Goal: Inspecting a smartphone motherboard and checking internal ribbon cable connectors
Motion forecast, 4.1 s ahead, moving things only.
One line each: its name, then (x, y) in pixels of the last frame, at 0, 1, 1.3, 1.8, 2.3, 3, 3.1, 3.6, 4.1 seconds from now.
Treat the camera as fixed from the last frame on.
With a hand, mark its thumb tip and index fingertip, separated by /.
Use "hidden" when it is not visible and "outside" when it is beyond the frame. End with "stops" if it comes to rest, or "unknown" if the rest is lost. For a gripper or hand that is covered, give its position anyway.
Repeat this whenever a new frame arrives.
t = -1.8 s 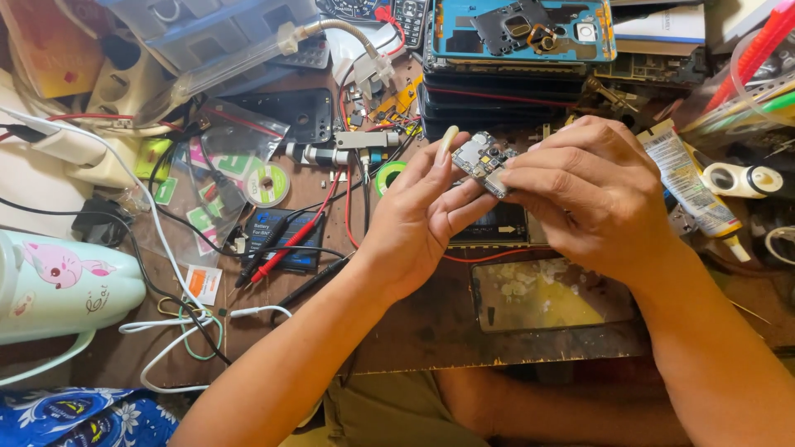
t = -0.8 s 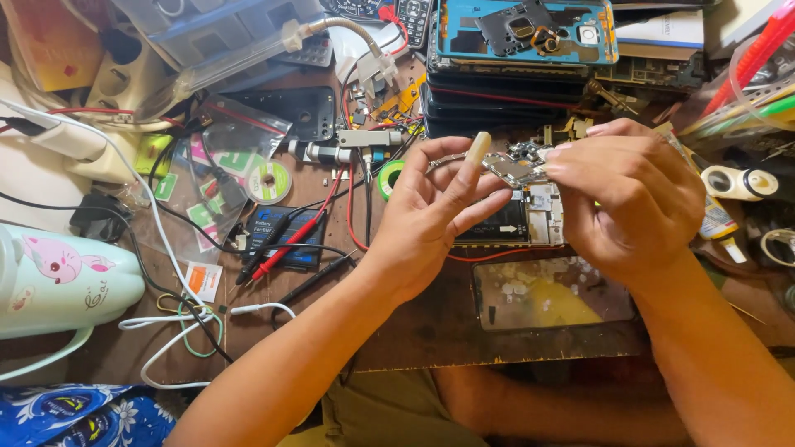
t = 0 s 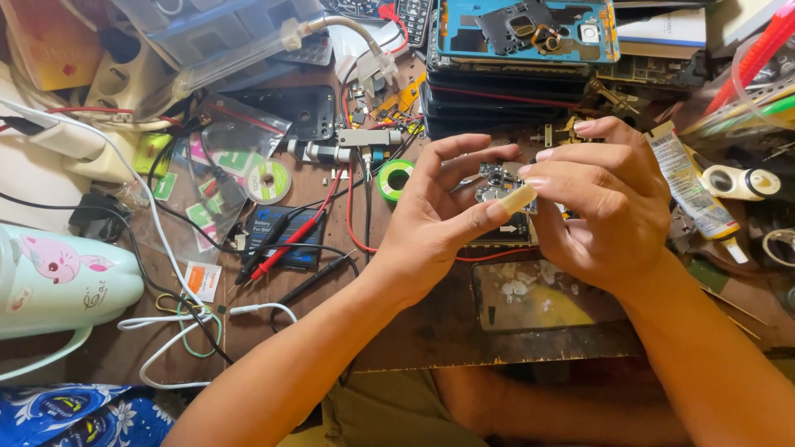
smartphone motherboard: (507, 189) (501, 185) (485, 177) (494, 185) (493, 188) (488, 189) stops
left hand: (504, 208)/(486, 149) (489, 199)/(487, 141) (463, 173)/(482, 137) (483, 180)/(498, 149) (479, 178)/(504, 152) (461, 164)/(501, 140) (460, 162)/(485, 129) (455, 155)/(514, 154) (467, 168)/(511, 162)
right hand: (534, 177)/(539, 186) (523, 205)/(543, 207) (521, 193)/(539, 187) (517, 196)/(535, 200) (521, 219)/(534, 220) (507, 192)/(540, 172) (508, 187)/(535, 183) (506, 197)/(531, 196) (513, 199)/(523, 205)

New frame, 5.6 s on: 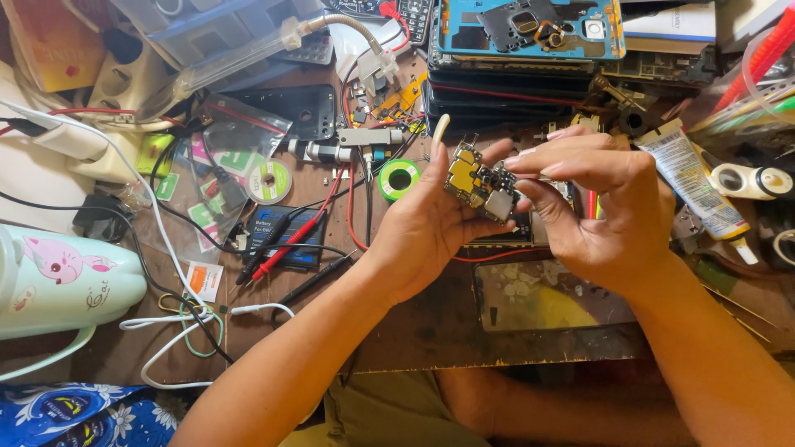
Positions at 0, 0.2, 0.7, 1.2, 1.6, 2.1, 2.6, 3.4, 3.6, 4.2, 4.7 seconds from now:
left hand: (442, 146)/(508, 146) (452, 159)/(484, 136) (472, 172)/(510, 143) (472, 170)/(516, 148) (471, 172)/(514, 149) (468, 174)/(499, 148) (476, 189)/(492, 146) (481, 189)/(487, 157) (486, 193)/(488, 155) (488, 192)/(494, 152) (504, 202)/(502, 169)
right hand: (518, 184)/(538, 176) (516, 182)/(535, 162) (510, 186)/(536, 180) (506, 190)/(540, 185) (520, 190)/(536, 181) (506, 201)/(548, 192) (516, 190)/(552, 185) (514, 180)/(544, 183) (516, 182)/(555, 172) (521, 183)/(568, 172) (529, 177)/(565, 182)

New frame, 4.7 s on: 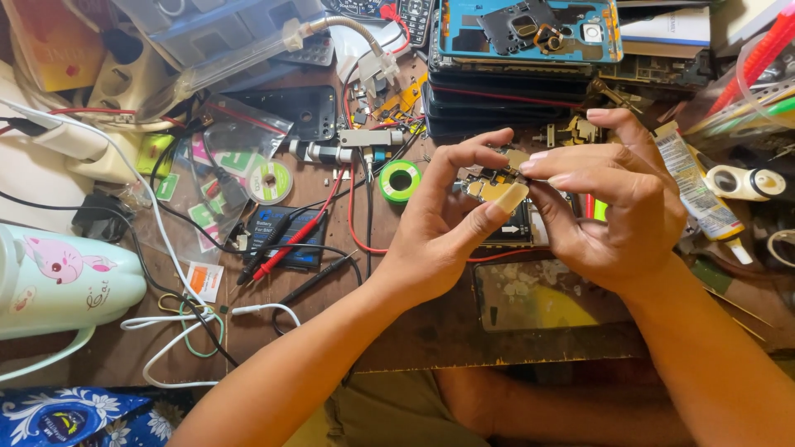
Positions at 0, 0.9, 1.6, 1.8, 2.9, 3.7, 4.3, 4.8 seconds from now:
left hand: (504, 202)/(503, 169) (505, 200)/(506, 170) (501, 196)/(501, 171) (492, 191)/(496, 151) (489, 186)/(496, 138) (484, 189)/(493, 148) (485, 194)/(491, 157) (488, 195)/(499, 160)
right hand: (529, 177)/(565, 181) (527, 179)/(558, 188) (531, 185)/(550, 200) (533, 199)/(560, 212) (554, 155)/(580, 145) (553, 164)/(577, 148) (539, 171)/(545, 188) (537, 178)/(545, 196)

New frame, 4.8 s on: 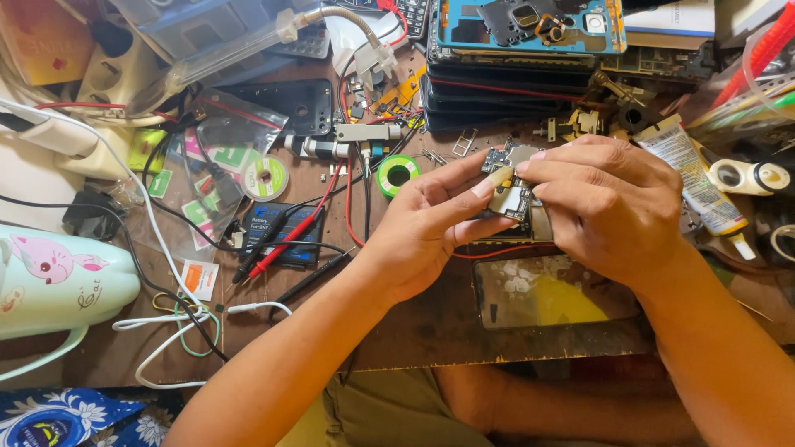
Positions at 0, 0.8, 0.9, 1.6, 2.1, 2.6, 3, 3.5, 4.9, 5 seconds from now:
smartphone motherboard: (509, 181) (506, 182) (505, 181) (507, 184) (507, 178) (526, 154) (478, 147) (474, 169) (428, 148) (438, 154)
left hand: (486, 190)/(497, 155) (476, 181)/(498, 154) (476, 183)/(497, 154) (473, 180)/(498, 156) (474, 179)/(498, 148) (507, 200)/(491, 124) (454, 159)/(478, 117) (445, 150)/(500, 145) (401, 129)/(453, 125) (411, 134)/(460, 133)
right hand: (536, 173)/(545, 191) (544, 169)/(555, 187) (545, 168)/(554, 186) (546, 185)/(544, 204) (538, 171)/(548, 190) (538, 168)/(577, 177) (511, 191)/(568, 175) (543, 154)/(549, 135) (549, 148)/(567, 119) (548, 158)/(552, 131)

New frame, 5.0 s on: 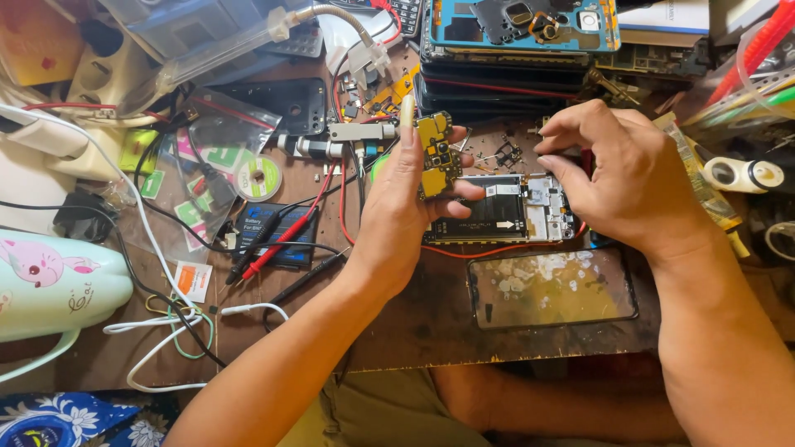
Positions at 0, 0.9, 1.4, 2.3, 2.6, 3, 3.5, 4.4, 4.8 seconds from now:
smartphone motherboard: (436, 154) (449, 161) (468, 173) (488, 181) (499, 184) (494, 180) stops
left hand: (408, 135)/(458, 132) (426, 137)/(469, 140) (445, 148)/(487, 152) (477, 170)/(495, 143) (479, 169)/(494, 138) (466, 204)/(490, 138) (469, 203)/(490, 143) (470, 204)/(492, 150) (468, 197)/(487, 149)
right hand: (547, 157)/(550, 131) (530, 134)/(516, 123) (537, 131)/(523, 128) (542, 146)/(587, 125) (518, 160)/(534, 149) (508, 163)/(514, 156) (507, 165)/(512, 158) (513, 166)/(515, 162) (518, 169)/(529, 158)

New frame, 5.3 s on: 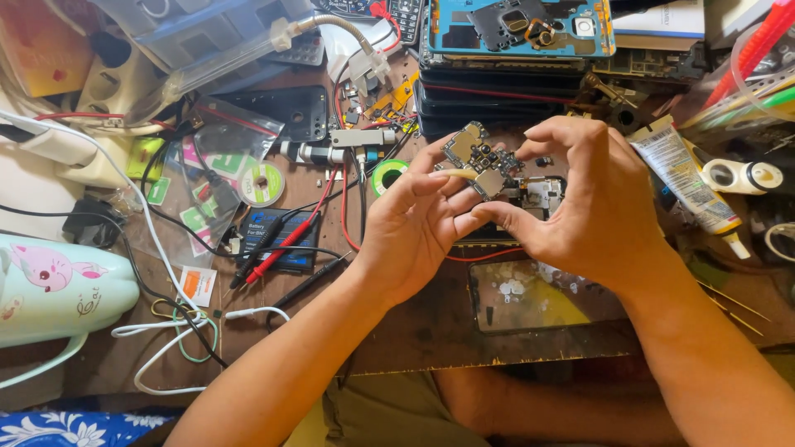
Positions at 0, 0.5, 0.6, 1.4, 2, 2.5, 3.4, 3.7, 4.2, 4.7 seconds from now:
smartphone motherboard: (482, 160) (481, 161) (481, 167) (478, 169) (477, 168) (471, 165) (489, 172) (492, 179) (493, 180) (511, 173)
left hand: (442, 179)/(460, 142) (426, 150)/(458, 140) (424, 145)/(468, 140) (394, 142)/(481, 138) (390, 142)/(479, 134) (383, 147)/(473, 130) (378, 140)/(487, 132) (397, 148)/(493, 140) (410, 151)/(495, 133) (464, 167)/(483, 126)
right hand: (480, 208)/(537, 135) (502, 194)/(529, 135) (507, 196)/(526, 135) (493, 187)/(509, 192) (501, 181)/(507, 189) (501, 178)/(500, 184) (541, 161)/(572, 149) (504, 188)/(552, 137) (503, 189)/(535, 134) (538, 172)/(568, 135)

